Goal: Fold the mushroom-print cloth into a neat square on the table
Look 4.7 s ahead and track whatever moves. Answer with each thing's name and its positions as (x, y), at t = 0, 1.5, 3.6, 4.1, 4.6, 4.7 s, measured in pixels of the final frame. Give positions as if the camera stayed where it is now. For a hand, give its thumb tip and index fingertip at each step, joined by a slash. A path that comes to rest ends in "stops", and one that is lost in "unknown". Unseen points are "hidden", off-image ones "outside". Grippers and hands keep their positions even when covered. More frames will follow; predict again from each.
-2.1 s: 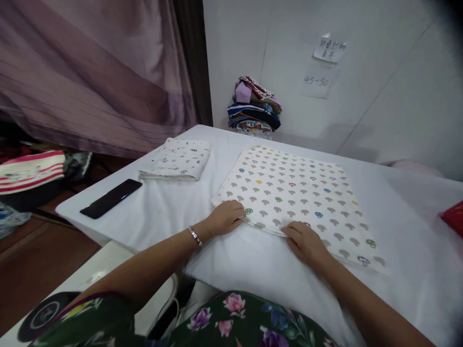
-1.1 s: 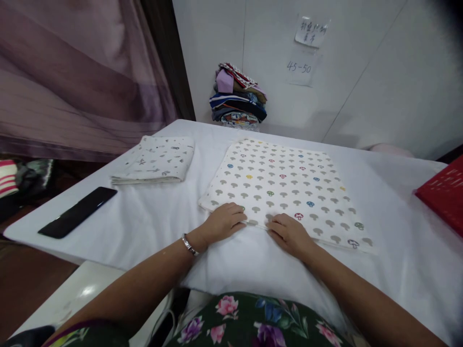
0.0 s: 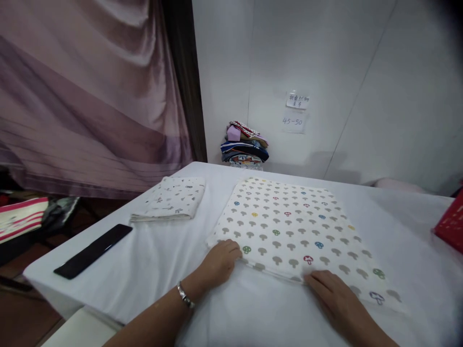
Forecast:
white mushroom-print cloth: (291, 227) (307, 243) (282, 233) (308, 184) (310, 154) (298, 183)
left hand: (227, 261)/(240, 261) (237, 283)/(256, 278) (201, 159)/(208, 155) (258, 107)/(260, 105) (255, 129)/(259, 126) (255, 172)/(259, 170)
right hand: (319, 291)/(302, 278) (282, 326)/(277, 279) unknown

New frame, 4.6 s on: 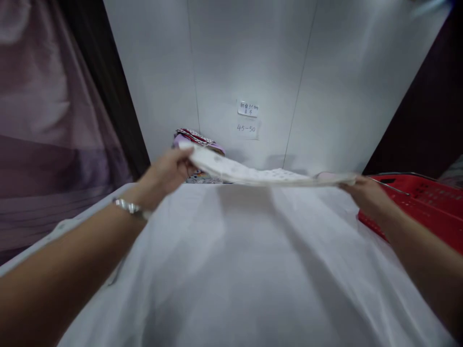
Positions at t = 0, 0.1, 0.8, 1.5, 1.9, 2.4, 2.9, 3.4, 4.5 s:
white mushroom-print cloth: (260, 176) (253, 207) (256, 253) (257, 256) (257, 254) (255, 249) (254, 245) (255, 247) (255, 250)
left hand: (192, 152)/(197, 148) (202, 204)/(207, 200) (182, 308)/(179, 306) (199, 323)/(197, 304) (241, 324)/(242, 321) (240, 319)/(239, 322) (239, 320)/(244, 315) (245, 336)/(246, 326) (248, 330)/(253, 331)
right hand: (338, 181)/(332, 181) (324, 223)/(318, 219) (348, 314)/(335, 300) outside/(304, 322) (279, 320)/(273, 322) (277, 324)/(272, 317) (280, 313)/(272, 314) (282, 316)/(277, 321) (281, 312)/(271, 311)

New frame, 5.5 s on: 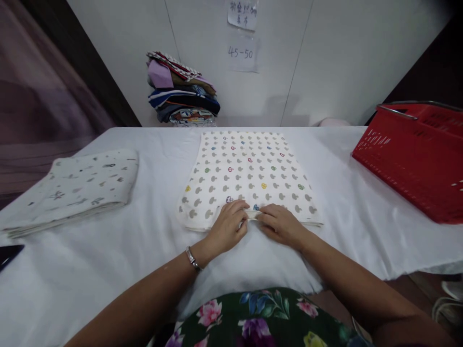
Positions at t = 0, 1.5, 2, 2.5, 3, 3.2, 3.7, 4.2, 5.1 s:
white mushroom-print cloth: (247, 176) (240, 178) stops
left hand: (245, 221)/(248, 222) (256, 221)/(255, 227) (255, 221)/(255, 226) (253, 219)/(259, 224) (269, 219)/(272, 223) (273, 219)/(276, 222) (278, 220)/(280, 223) stops
right hand: (262, 225)/(258, 221) (262, 224)/(260, 226) (330, 217)/(326, 220) (324, 217)/(320, 211) (302, 220)/(297, 219) (302, 218)/(296, 217) (303, 221)/(295, 218) (306, 221)/(297, 215) (313, 219)/(301, 215)

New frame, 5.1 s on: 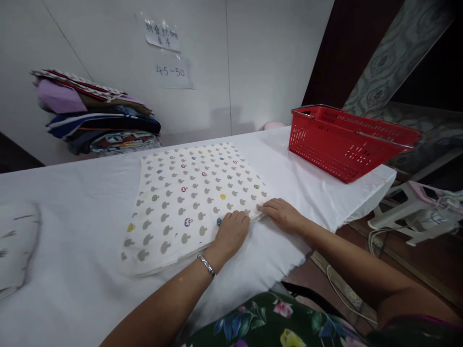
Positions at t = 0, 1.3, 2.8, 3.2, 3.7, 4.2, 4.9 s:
white mushroom-print cloth: (193, 199) (206, 196) (200, 197) stops
left hand: (243, 223)/(246, 225) (245, 225)/(245, 222) (206, 255)/(201, 253) (194, 251)/(200, 251) (193, 253)/(199, 253) (198, 252)/(199, 257) (196, 259)/(199, 261)
right hand: (271, 212)/(261, 213) (249, 227)/(242, 226) stops

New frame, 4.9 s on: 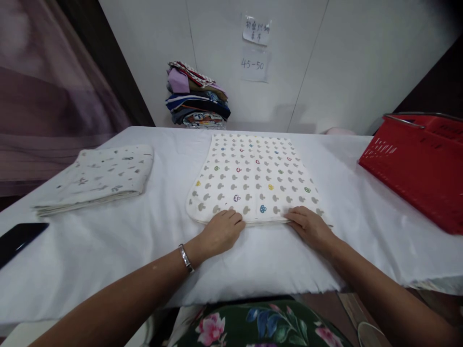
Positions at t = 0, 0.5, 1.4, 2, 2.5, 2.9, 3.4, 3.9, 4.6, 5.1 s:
left hand: (237, 226)/(238, 230) (236, 221)/(239, 225) (240, 220)/(241, 226) (240, 225)/(244, 229) (239, 225)/(251, 222) (237, 226)/(247, 227) (240, 226)/(244, 221) (204, 219)/(214, 215) (224, 220)/(225, 220) (217, 225)/(217, 229)
right hand: (290, 221)/(283, 217) (290, 221)/(282, 217) (291, 220)/(283, 218) (292, 220)/(284, 219) (293, 221)/(287, 223) (273, 226)/(265, 222) (249, 223)/(244, 221) (249, 223)/(248, 224) (251, 221)/(247, 222) (248, 224)/(245, 224)

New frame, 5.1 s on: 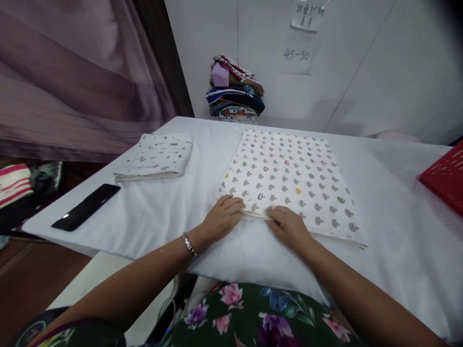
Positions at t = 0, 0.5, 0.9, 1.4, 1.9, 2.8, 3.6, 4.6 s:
right hand: (270, 219)/(266, 219) (270, 220)/(266, 220) (269, 219)/(265, 218) (269, 220)/(265, 219) (270, 220)/(266, 218) (260, 220)/(257, 217) stops

